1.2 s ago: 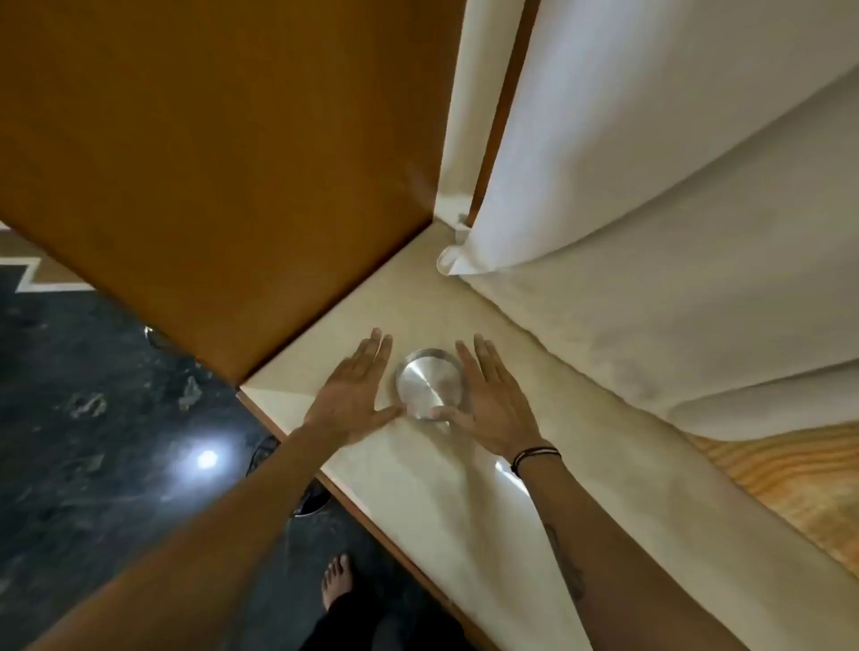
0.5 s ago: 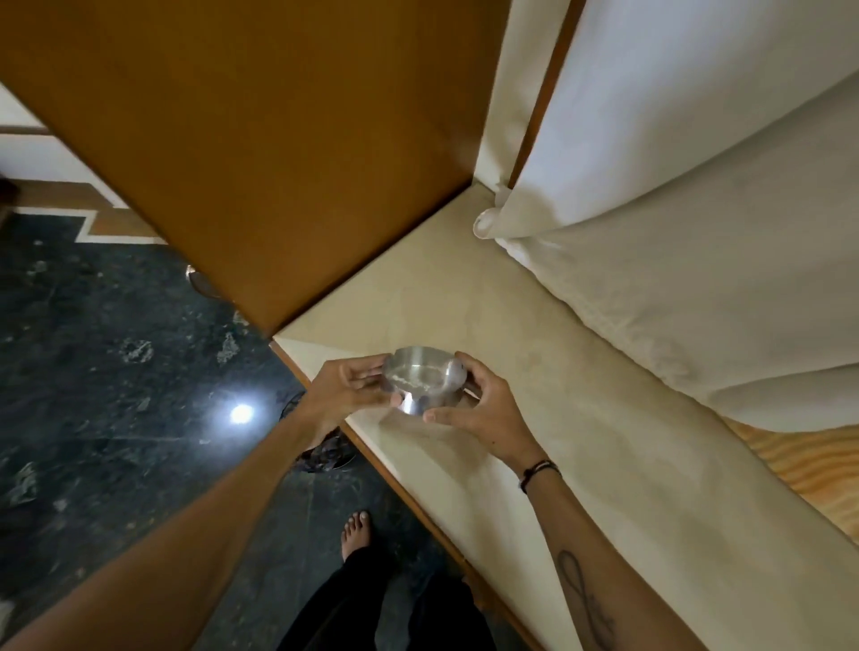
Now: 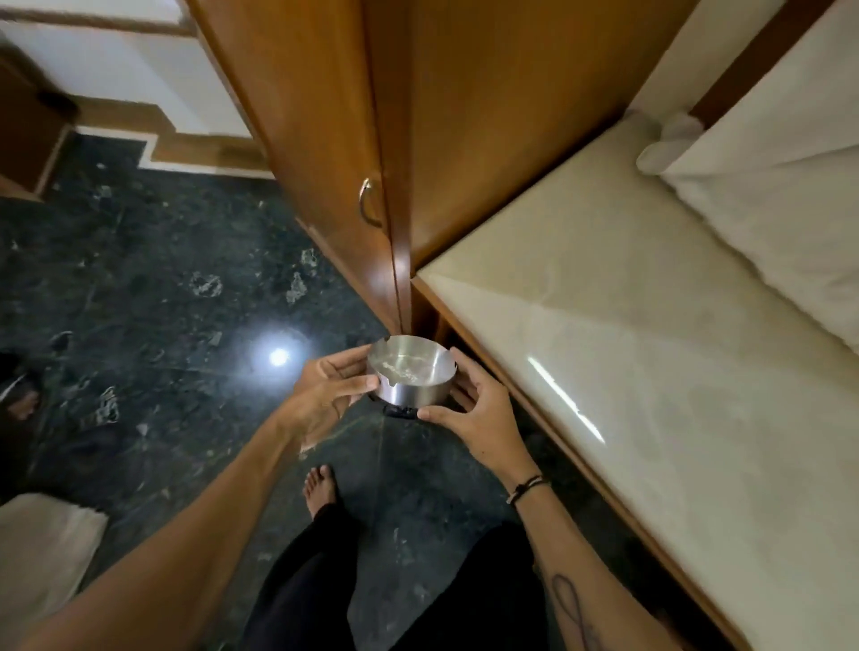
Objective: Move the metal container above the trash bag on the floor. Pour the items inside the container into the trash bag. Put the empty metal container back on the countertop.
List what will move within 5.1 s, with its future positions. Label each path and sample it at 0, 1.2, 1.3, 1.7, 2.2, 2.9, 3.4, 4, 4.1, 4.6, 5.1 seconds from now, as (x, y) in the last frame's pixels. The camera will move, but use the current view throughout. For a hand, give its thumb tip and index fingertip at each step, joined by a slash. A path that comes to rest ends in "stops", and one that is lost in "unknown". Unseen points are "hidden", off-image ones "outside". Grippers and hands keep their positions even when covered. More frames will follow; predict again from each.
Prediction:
round steel ashtray container: (411, 372) (411, 368) (412, 369) hidden hidden hidden hidden (393, 372) (384, 362) (475, 263) (681, 280)
left hand: (376, 392)/(385, 356) (408, 334)/(411, 345) (399, 340)/(402, 347) unknown
right hand: (418, 413)/(447, 352) (426, 365)/(430, 364) (425, 362)/(434, 360) (404, 408)/(409, 371) (392, 405)/(407, 365) (394, 406)/(407, 362) (400, 396)/(410, 357) (414, 347)/(403, 369) (404, 335)/(391, 357) (448, 320)/(525, 234) (667, 341)/(719, 242)

